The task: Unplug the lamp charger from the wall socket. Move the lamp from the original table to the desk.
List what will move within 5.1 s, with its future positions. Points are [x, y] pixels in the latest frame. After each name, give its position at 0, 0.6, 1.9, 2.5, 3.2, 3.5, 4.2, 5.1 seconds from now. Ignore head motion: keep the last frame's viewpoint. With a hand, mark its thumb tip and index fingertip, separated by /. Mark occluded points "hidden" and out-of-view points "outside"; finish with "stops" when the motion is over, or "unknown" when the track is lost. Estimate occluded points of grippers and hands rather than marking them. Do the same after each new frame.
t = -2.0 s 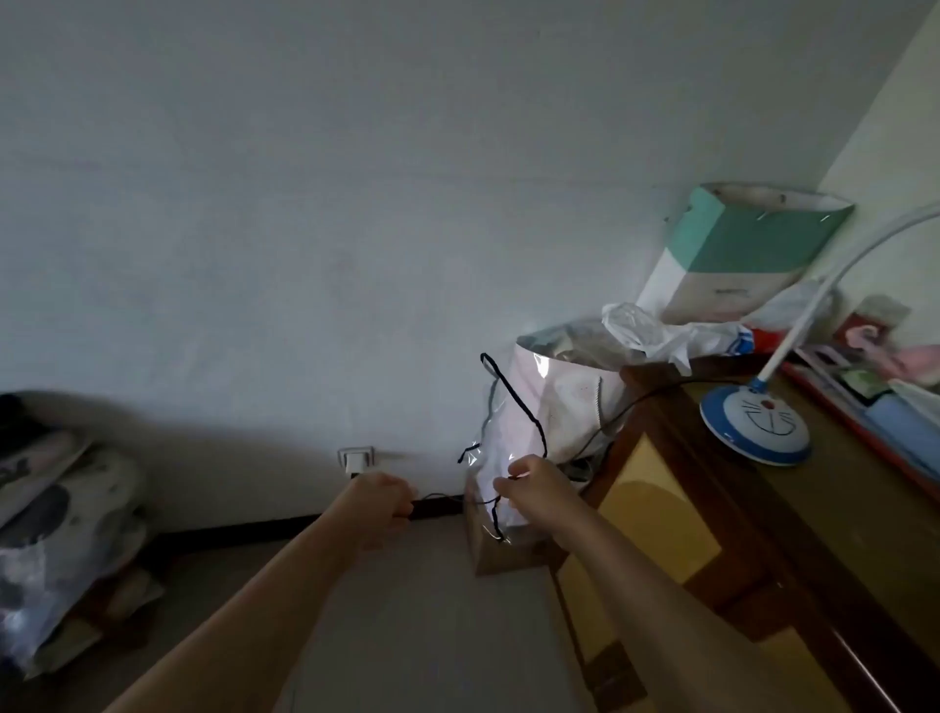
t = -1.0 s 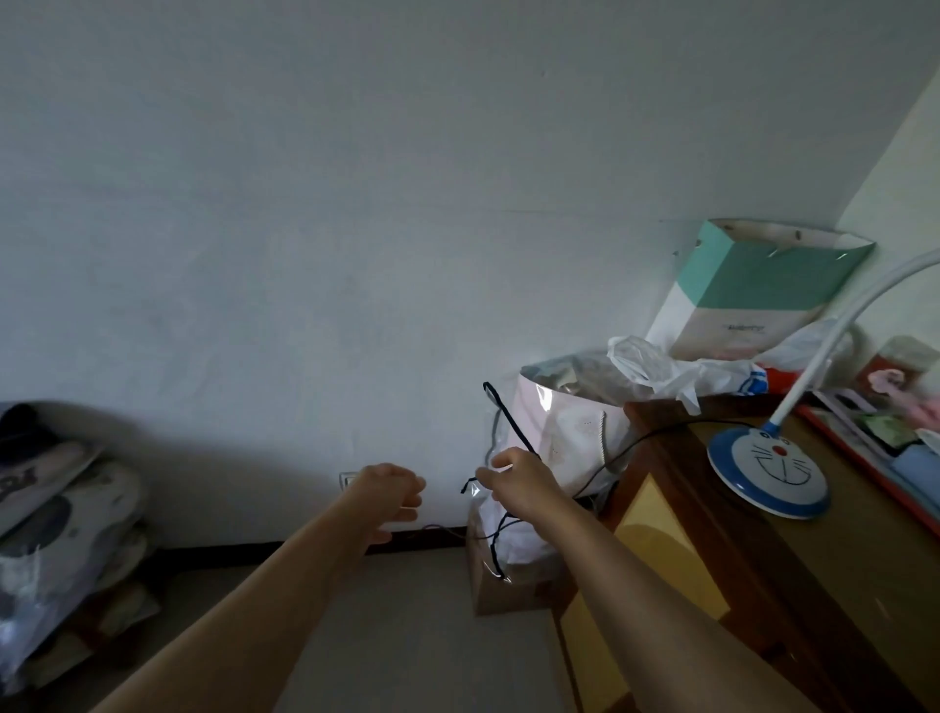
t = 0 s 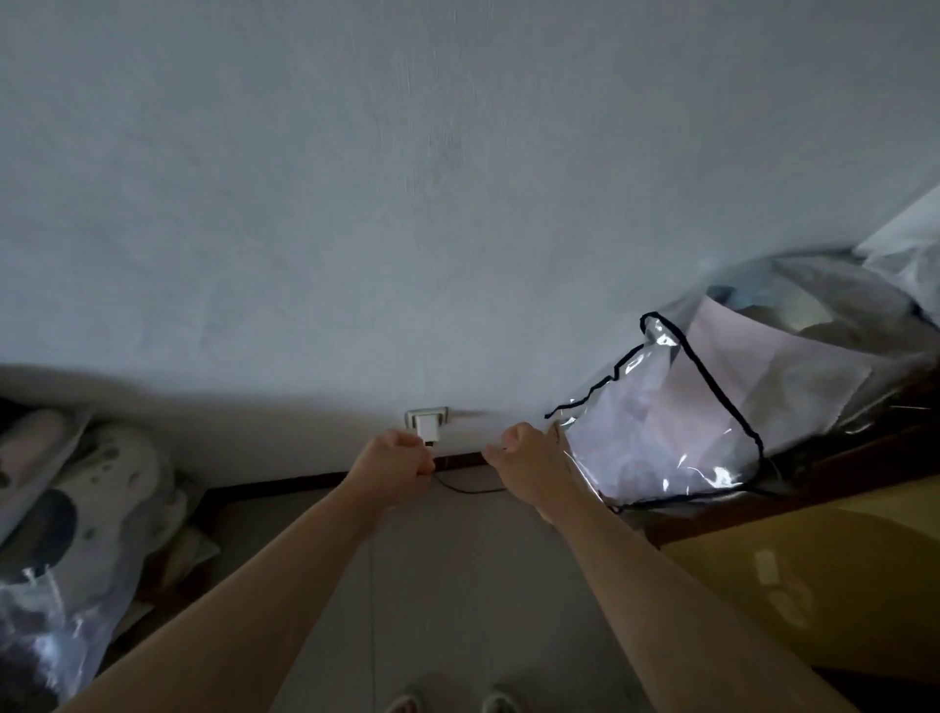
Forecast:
white USB charger: [427, 428] [427, 428] [433, 442] [452, 373] [512, 260] [648, 275] outside hidden
black lamp cable: [477, 491] [477, 491] [443, 483] [451, 472] hidden hidden hidden hidden
left hand: [430, 456]/[425, 447] [430, 436]/[423, 432] [426, 446]/[429, 444] [442, 381]/[443, 376] [495, 267]/[500, 272] [693, 216]/[661, 292] outside unknown
right hand: [490, 444]/[503, 434] [448, 443]/[460, 439] [439, 439]/[439, 443] [460, 379]/[467, 364] [613, 476]/[618, 494] [905, 551]/[933, 581] unknown

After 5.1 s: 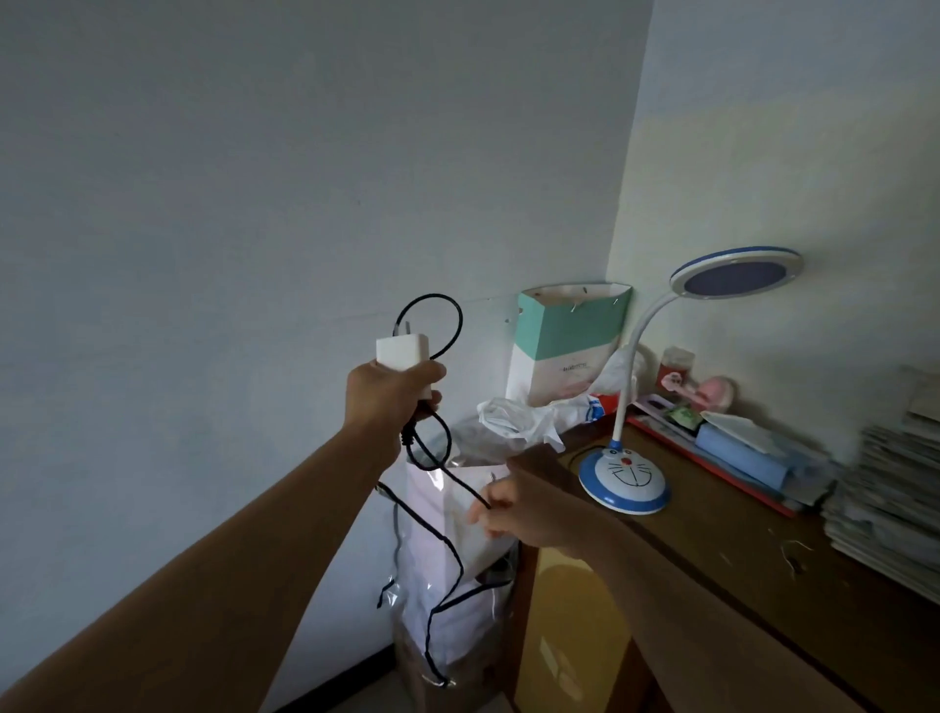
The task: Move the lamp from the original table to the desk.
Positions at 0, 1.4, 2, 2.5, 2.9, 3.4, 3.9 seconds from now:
white USB charger: [402, 357] [542, 348] [556, 355] [552, 361] [548, 365] [558, 371] [594, 369]
blue and white Doraemon desk lamp: [623, 470] [623, 470] [623, 470] [621, 469] [621, 478] [627, 490] [659, 528]
black lamp cable: [432, 448] [560, 325] [580, 342] [574, 350] [569, 353] [583, 359] [622, 366]
left hand: [441, 365]/[416, 365] [567, 365]/[558, 354] [578, 370]/[563, 357] [571, 377]/[555, 363] [570, 380]/[552, 368] [583, 387]/[563, 373] [619, 393]/[605, 377]
right hand: [485, 516]/[473, 519] [582, 303]/[570, 320] [621, 361]/[615, 367] [609, 378]/[619, 372] [621, 381]/[628, 383] [643, 385]/[646, 386] [696, 399]/[704, 404]

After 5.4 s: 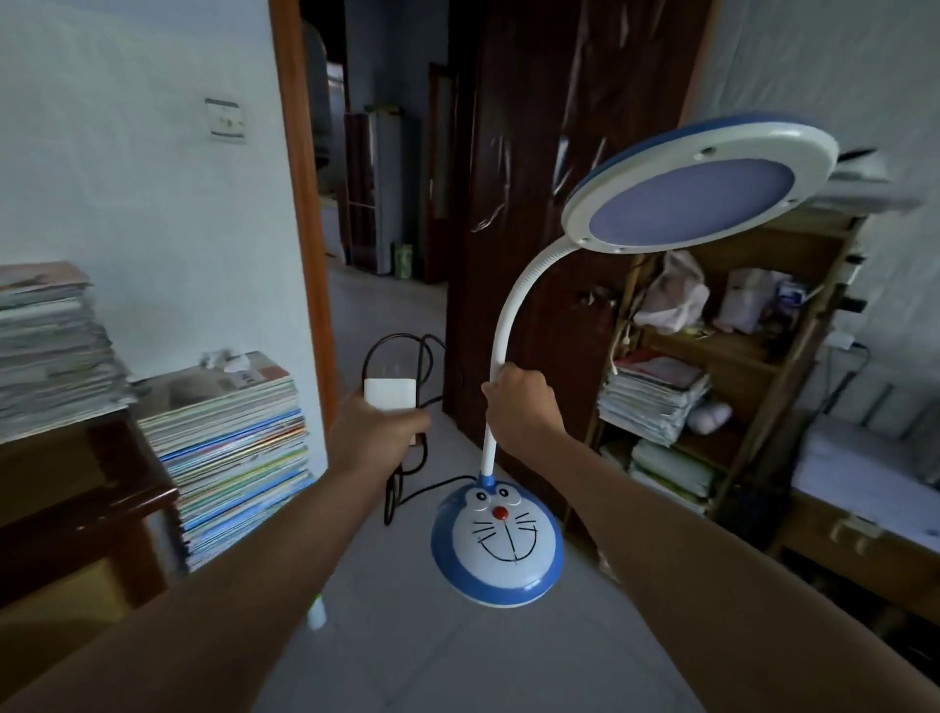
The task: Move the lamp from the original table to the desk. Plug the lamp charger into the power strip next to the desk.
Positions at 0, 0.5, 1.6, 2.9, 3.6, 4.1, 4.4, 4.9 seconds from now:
white USB charger: [389, 395] [589, 382] [866, 372] [871, 377] [866, 397] [860, 399] [854, 398] [853, 385]
blue and white Doraemon desk lamp: [496, 529] [660, 522] outside [907, 444] [890, 450] stops
black lamp cable: [421, 379] [623, 369] [905, 365] [891, 370] [885, 389] [880, 392] [874, 391] [876, 378]
left hand: [429, 417]/[409, 396] [613, 407]/[601, 390] [895, 393]/[869, 379] [895, 388]/[866, 377] [881, 413]/[870, 392] [877, 412]/[858, 394] [874, 409]/[848, 395] [876, 393]/[849, 382]
right hand: [495, 379]/[498, 384] [685, 395]/[678, 396] outside [931, 390]/[925, 391] [901, 404]/[894, 404] [894, 404]/[886, 406] [898, 400]/[893, 404] [886, 380]/[875, 368]

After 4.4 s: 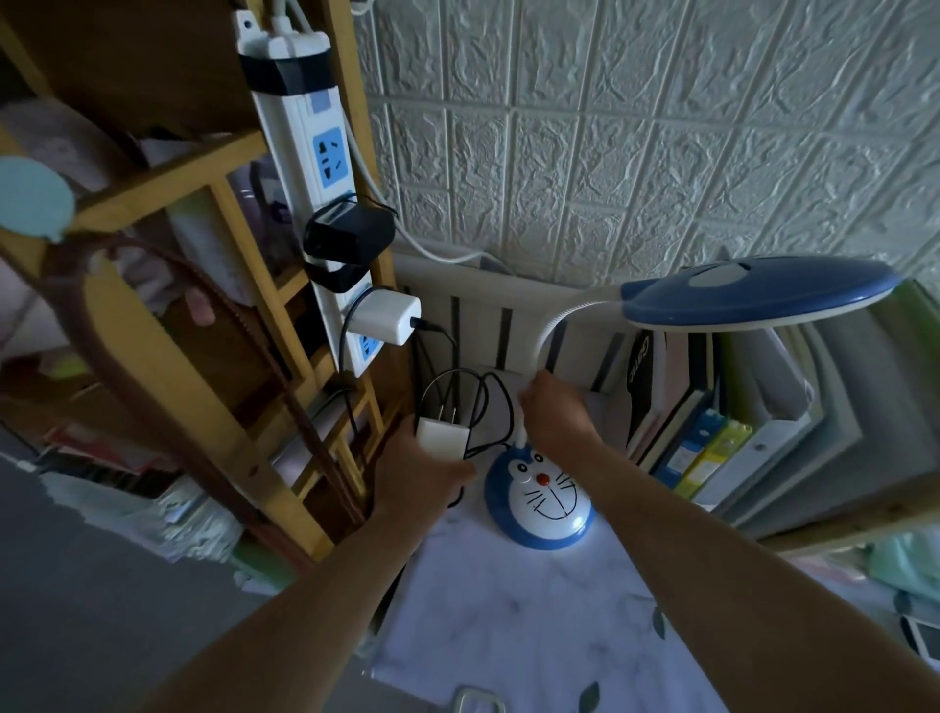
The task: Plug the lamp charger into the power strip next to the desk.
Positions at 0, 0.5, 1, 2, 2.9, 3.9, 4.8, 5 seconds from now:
white USB charger: [442, 441] [410, 441] [315, 415] [287, 340] [362, 228] [363, 168] stops
black lamp cable: [479, 407] [463, 396] [420, 474] [392, 432] [401, 493] [506, 420] [488, 432] [496, 434]
left hand: [472, 464]/[437, 428] [448, 459]/[408, 427] [367, 436]/[328, 411] [252, 288]/[283, 283] [324, 178]/[339, 198] [326, 222]/[303, 181] [336, 225]/[311, 184] [334, 230]/[308, 191]
right hand: [533, 399]/[533, 398] [481, 398]/[468, 361] [417, 348]/[405, 372] [345, 357]/[354, 318] [323, 275]/[375, 187] [395, 189]/[367, 121] [389, 195]/[375, 129] [390, 194]/[376, 130]

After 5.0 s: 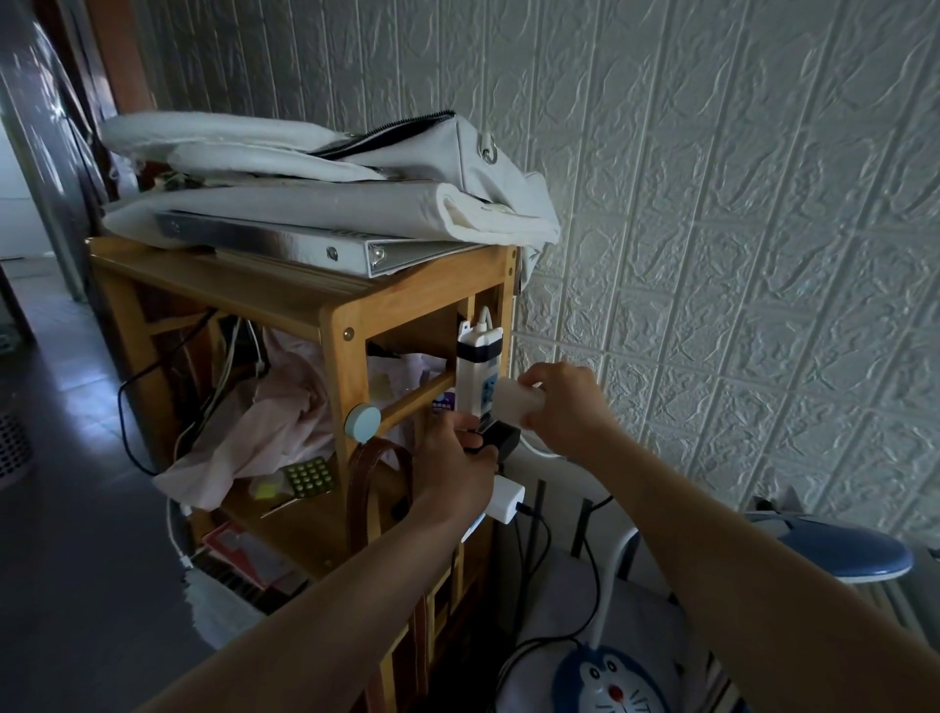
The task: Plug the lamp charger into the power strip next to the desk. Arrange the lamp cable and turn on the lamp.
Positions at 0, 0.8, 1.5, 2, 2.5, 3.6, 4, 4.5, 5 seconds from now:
white USB charger: [514, 403] [515, 406] [504, 396] [496, 395] [526, 407] [513, 402] stops
black lamp cable: [585, 622] [586, 627] [578, 616] [573, 615] [586, 559] [584, 544] outside outside [526, 703]
left hand: [489, 441]/[476, 414] [491, 432]/[483, 406] [494, 423]/[486, 397] [492, 417]/[481, 387] [536, 429]/[532, 386] [522, 414]/[536, 382] [511, 503]/[548, 442] [536, 691]/[563, 637] outside/[521, 706]
right hand: [526, 420]/[521, 379] [528, 421]/[522, 382] [517, 410]/[513, 382] [505, 407]/[510, 382] [563, 436]/[572, 392] [547, 431]/[568, 400] [557, 525]/[615, 467] [572, 675]/[604, 614] [567, 684]/[545, 616]

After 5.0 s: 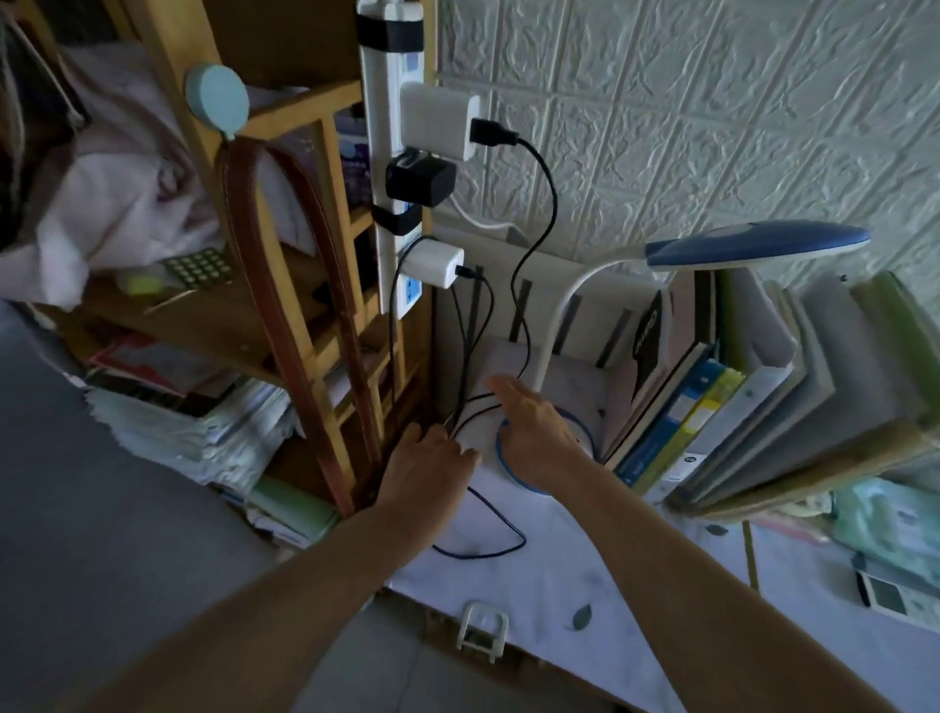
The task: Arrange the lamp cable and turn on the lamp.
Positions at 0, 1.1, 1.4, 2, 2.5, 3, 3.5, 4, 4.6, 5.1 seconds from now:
blue and white Doraemon desk lamp: [555, 429] [555, 429] [555, 429] [555, 429] [555, 429] [555, 429] [544, 440] [544, 431] [544, 420] [543, 407]
black lamp cable: [479, 410] [382, 412] [379, 405] [423, 422] [470, 354] stops
left hand: [444, 466]/[468, 448] [345, 478]/[349, 447] [343, 454]/[341, 437] [367, 525]/[388, 505] [431, 501]/[454, 467] [507, 484]/[524, 430] [526, 467]/[527, 417] [523, 450]/[529, 403] [508, 446]/[530, 394] [522, 446]/[529, 399]
right hand: [511, 422]/[488, 374] [425, 400]/[424, 412] [415, 396]/[418, 412] [425, 449]/[420, 436] [476, 461]/[456, 413] [569, 485]/[574, 407] [542, 489]/[563, 411] [532, 475]/[567, 405] [526, 461]/[567, 400] [530, 452]/[536, 395]

